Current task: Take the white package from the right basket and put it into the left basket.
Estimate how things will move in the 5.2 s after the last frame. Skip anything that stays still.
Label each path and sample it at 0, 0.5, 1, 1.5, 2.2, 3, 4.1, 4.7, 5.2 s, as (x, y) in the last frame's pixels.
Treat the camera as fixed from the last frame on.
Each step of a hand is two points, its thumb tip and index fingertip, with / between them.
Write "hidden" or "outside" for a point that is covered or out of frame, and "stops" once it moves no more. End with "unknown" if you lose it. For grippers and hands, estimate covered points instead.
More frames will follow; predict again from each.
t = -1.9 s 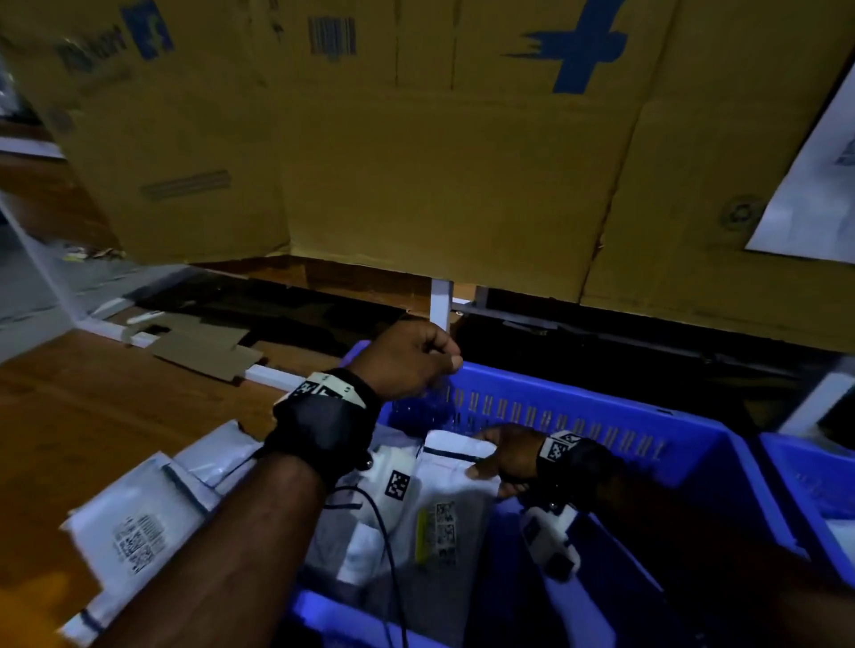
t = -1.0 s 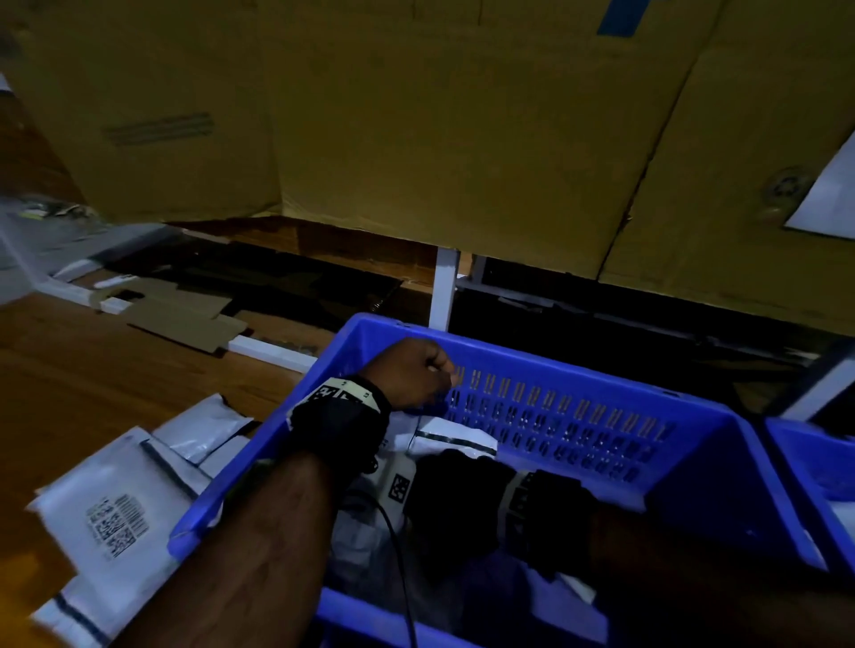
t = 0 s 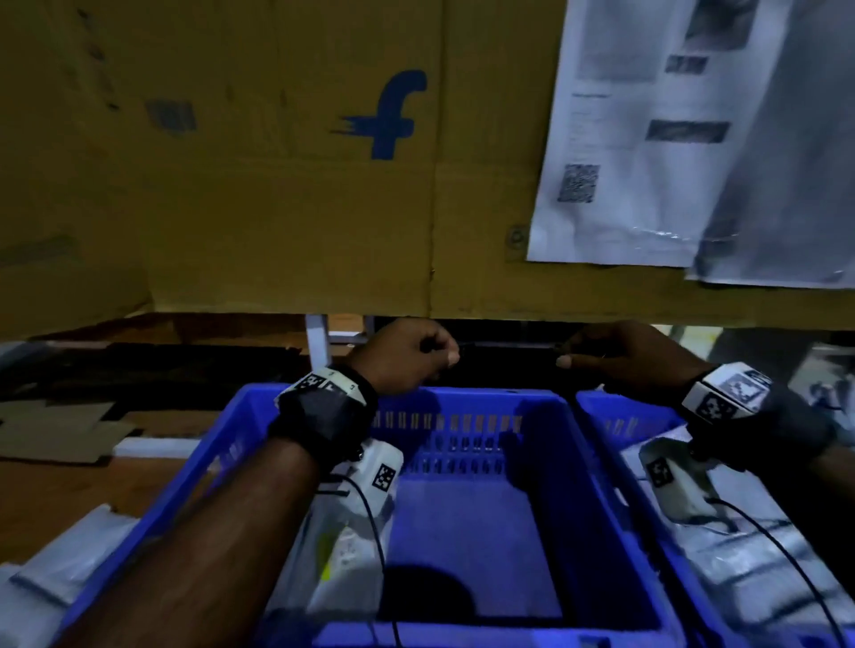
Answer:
long white package with yellow-marked label: hidden hidden hidden (757, 382) (741, 374) (755, 378) (778, 346) (777, 364) (723, 316)
left hand: (453, 352)/(454, 360) (716, 334)/(715, 341) (742, 389)/(738, 383) (755, 399)/(738, 380) (708, 340)/(700, 340) (722, 386)/(701, 378) (699, 353)/(677, 352) (722, 374)/(704, 361) (698, 334)/(675, 317)
right hand: (562, 360)/(566, 365) (708, 408)/(711, 400) (700, 441)/(692, 430) (748, 316)/(774, 327) (732, 387)/(704, 370) (787, 342)/(759, 334) (812, 356)/(749, 343) (763, 380)/(751, 357) (770, 351)/(754, 346)

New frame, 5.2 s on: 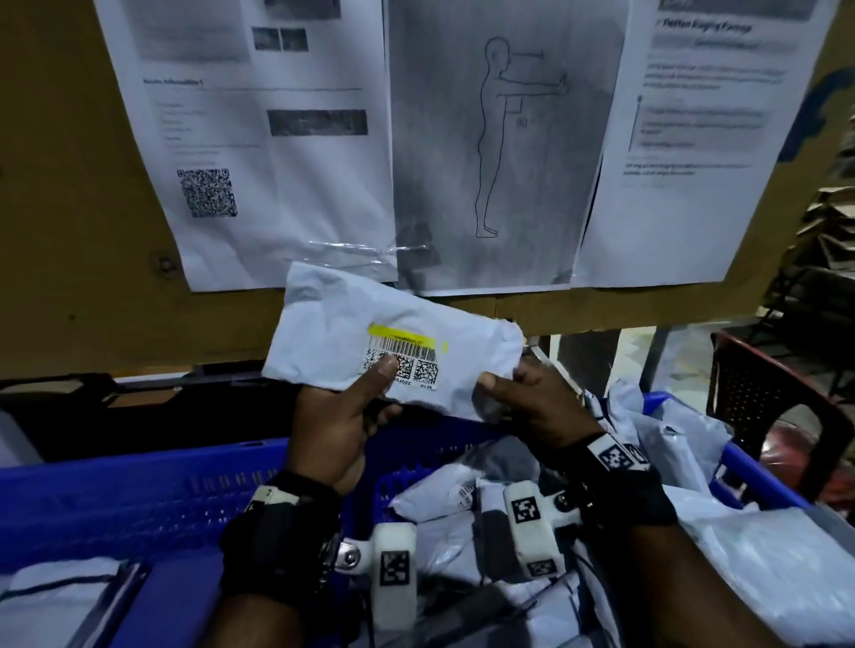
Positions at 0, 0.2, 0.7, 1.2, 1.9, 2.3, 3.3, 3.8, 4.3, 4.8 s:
long white package with yellow-marked label: (394, 345) (409, 350) (371, 360) (40, 432) outside outside outside outside stops
left hand: (392, 365)/(381, 344) (397, 371)/(392, 350) (268, 380)/(249, 332) outside outside outside outside outside (25, 470)/(44, 456) (313, 399)/(318, 393)
right hand: (475, 376)/(473, 369) (475, 369)/(461, 353) (449, 353)/(444, 348) (213, 334)/(214, 343) (58, 529)/(40, 543) (57, 570)/(45, 581) outside outside outside/(46, 488) (387, 447)/(408, 459)

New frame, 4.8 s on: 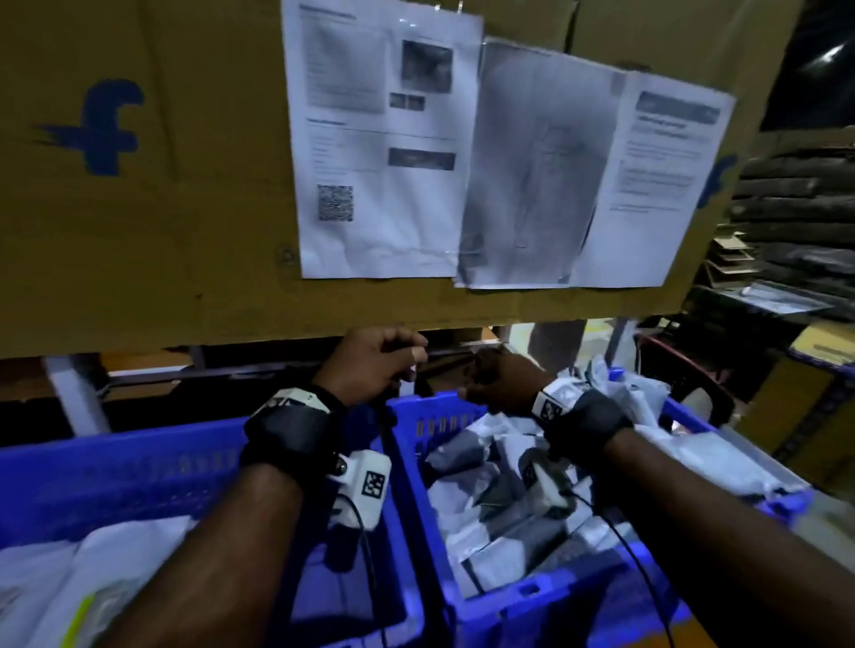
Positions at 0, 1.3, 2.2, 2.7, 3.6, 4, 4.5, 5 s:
white package with yellow-marked label and black end band: hidden (412, 381) (394, 381) (432, 372) (357, 401) (148, 466) outside outside
left hand: (419, 355)/(425, 350) (412, 350)/(400, 337) (391, 337)/(388, 324) (422, 383)/(415, 365) (316, 418)/(311, 393) (38, 516)/(55, 445) outside outside
right hand: (457, 395)/(476, 401) (435, 360)/(418, 365) (434, 359)/(421, 378) (459, 327)/(442, 326) (419, 348)/(419, 335) (230, 385)/(222, 375) (66, 491)/(51, 493) (33, 535)/(28, 527)

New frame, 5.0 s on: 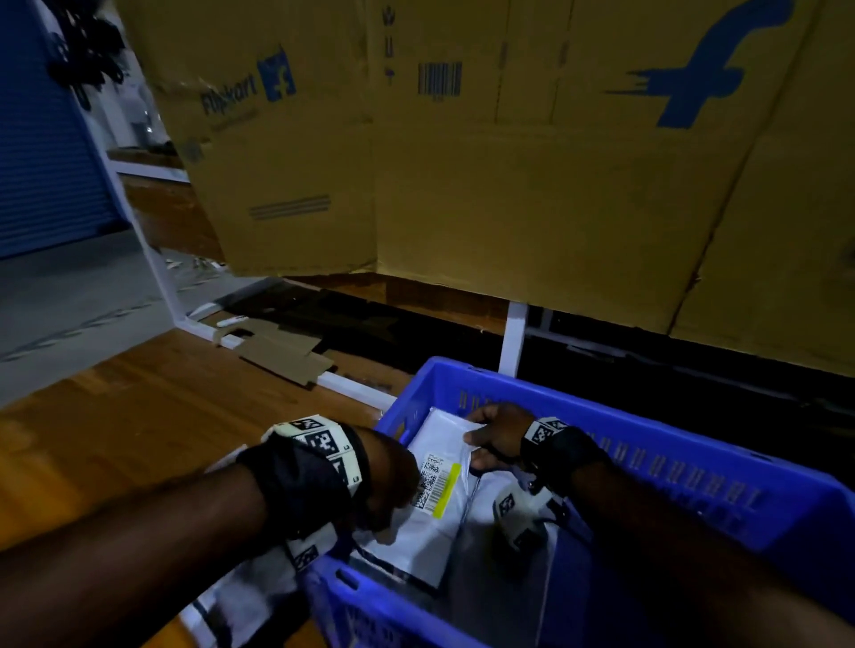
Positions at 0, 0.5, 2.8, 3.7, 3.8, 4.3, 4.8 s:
white package with yellow-marked label and black end band: (427, 494) (422, 491) (516, 462) stops
left hand: (388, 519)/(397, 491) (376, 536)/(382, 516) outside outside outside outside outside
right hand: (467, 440)/(465, 433) (407, 524)/(405, 502) outside outside outside outside outside

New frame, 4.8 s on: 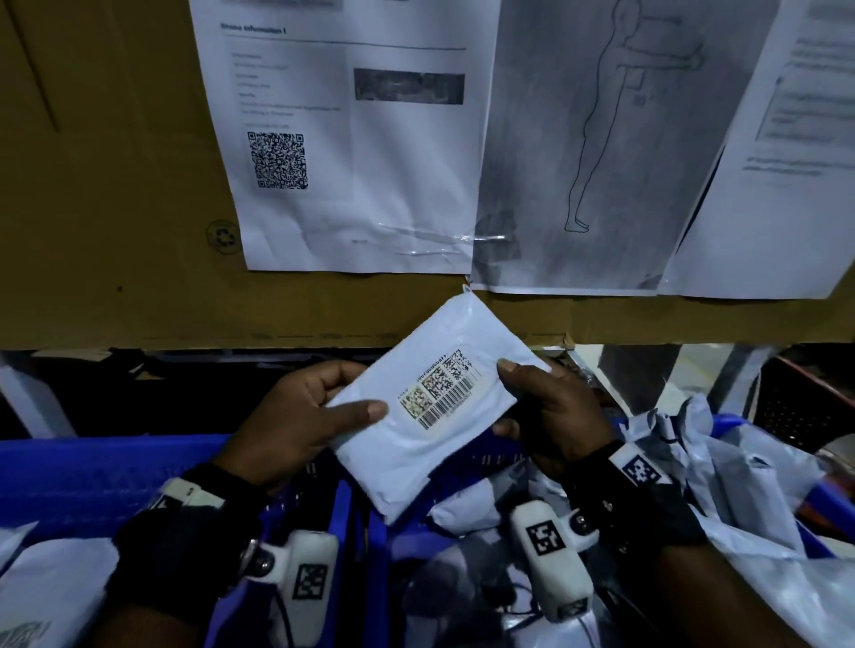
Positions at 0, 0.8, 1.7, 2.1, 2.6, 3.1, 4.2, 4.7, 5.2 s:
white package with plain barcode label: (434, 401) (411, 409) (417, 398) (416, 387) (417, 390) (420, 389) (422, 358) (455, 372) (397, 365)
left hand: (387, 417)/(384, 383) (357, 375)/(342, 348) (352, 351)/(359, 352) (352, 358)/(357, 345) (352, 359)/(356, 345) (356, 364)/(358, 347) (351, 351)/(353, 331) (425, 454)/(425, 398) (355, 351)/(358, 314)
right hand: (498, 365)/(484, 357) (478, 388)/(459, 373) (481, 391)/(462, 372) (499, 387)/(476, 372) (487, 392)/(466, 374) (493, 387)/(472, 374) (478, 403)/(475, 410) (481, 378)/(459, 356) (474, 391)/(471, 362)

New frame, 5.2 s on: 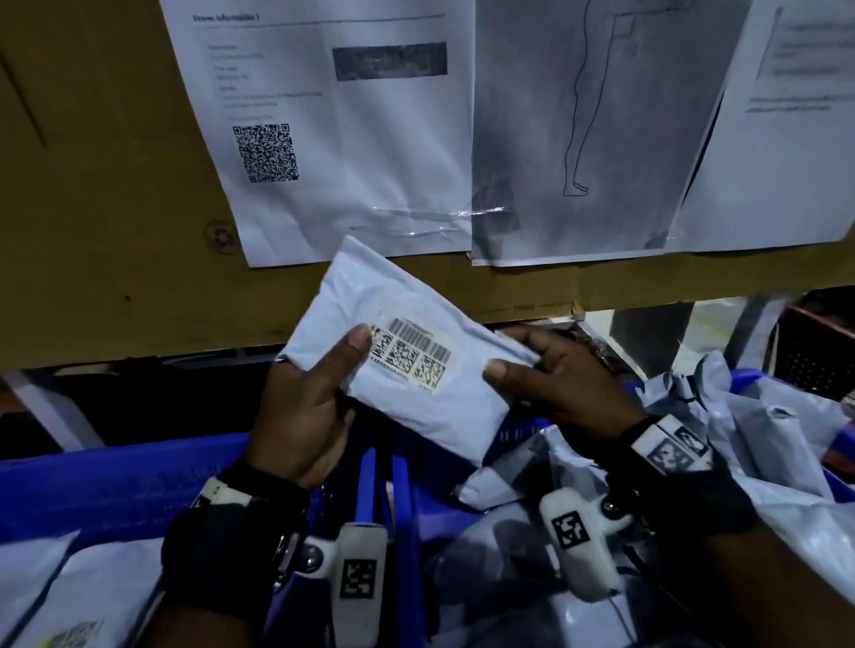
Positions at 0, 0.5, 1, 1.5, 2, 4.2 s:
white package with plain barcode label: (407, 347) (426, 333) (432, 332) (419, 338) (325, 360) outside
left hand: (365, 337)/(364, 300) (348, 325)/(353, 302) (356, 337)/(362, 315) (361, 360)/(360, 335) (206, 379)/(191, 335) outside
right hand: (486, 366)/(481, 338) (483, 363)/(467, 325) (497, 335)/(482, 313) (500, 343)/(484, 320) (409, 316)/(401, 303) outside

